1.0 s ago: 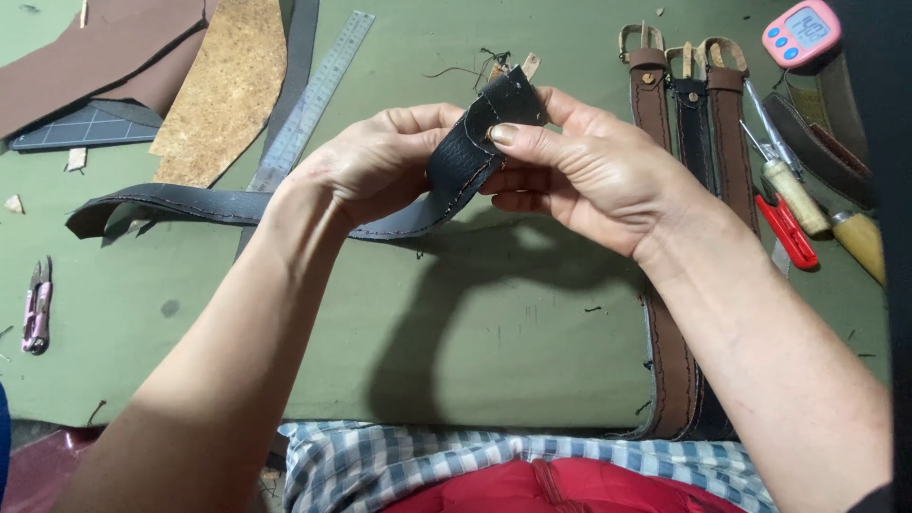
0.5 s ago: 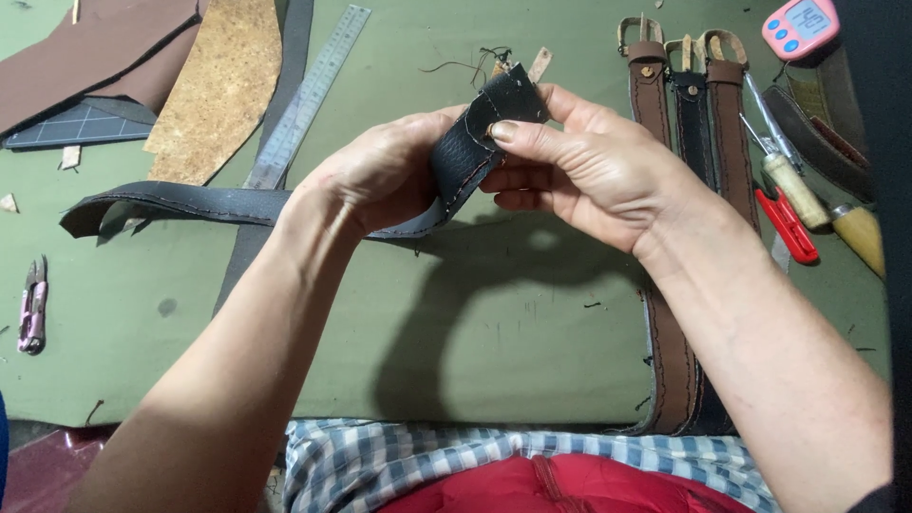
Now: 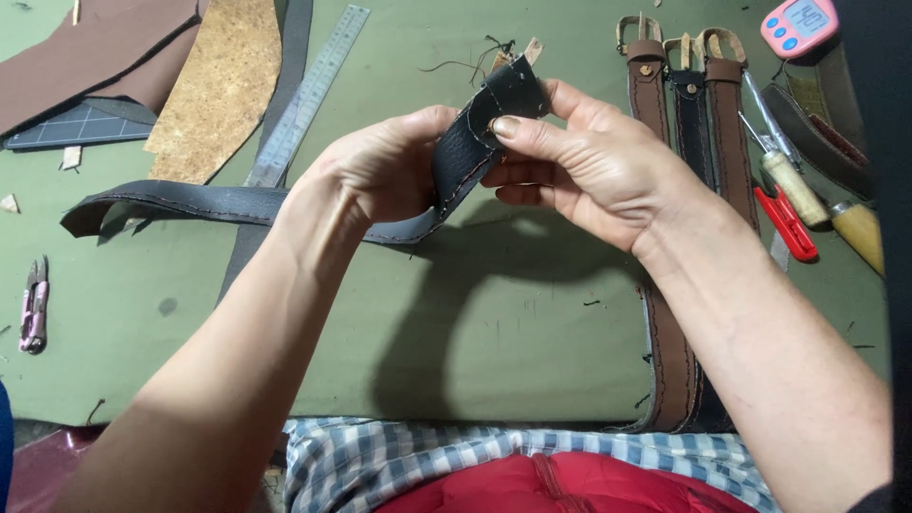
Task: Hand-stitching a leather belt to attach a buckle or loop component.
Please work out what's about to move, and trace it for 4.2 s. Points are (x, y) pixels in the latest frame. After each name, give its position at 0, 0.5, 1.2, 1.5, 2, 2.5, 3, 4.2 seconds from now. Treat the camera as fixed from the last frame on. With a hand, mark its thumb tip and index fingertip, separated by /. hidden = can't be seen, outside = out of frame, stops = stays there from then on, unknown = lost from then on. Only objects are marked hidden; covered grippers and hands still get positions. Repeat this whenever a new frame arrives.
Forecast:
left hand: (466, 130)/(468, 136) (481, 129)/(476, 139) (472, 129)/(482, 141) (474, 128)/(474, 146) (479, 125)/(481, 140) (471, 120)/(487, 133) (463, 136)/(451, 144) (471, 140)/(477, 153)

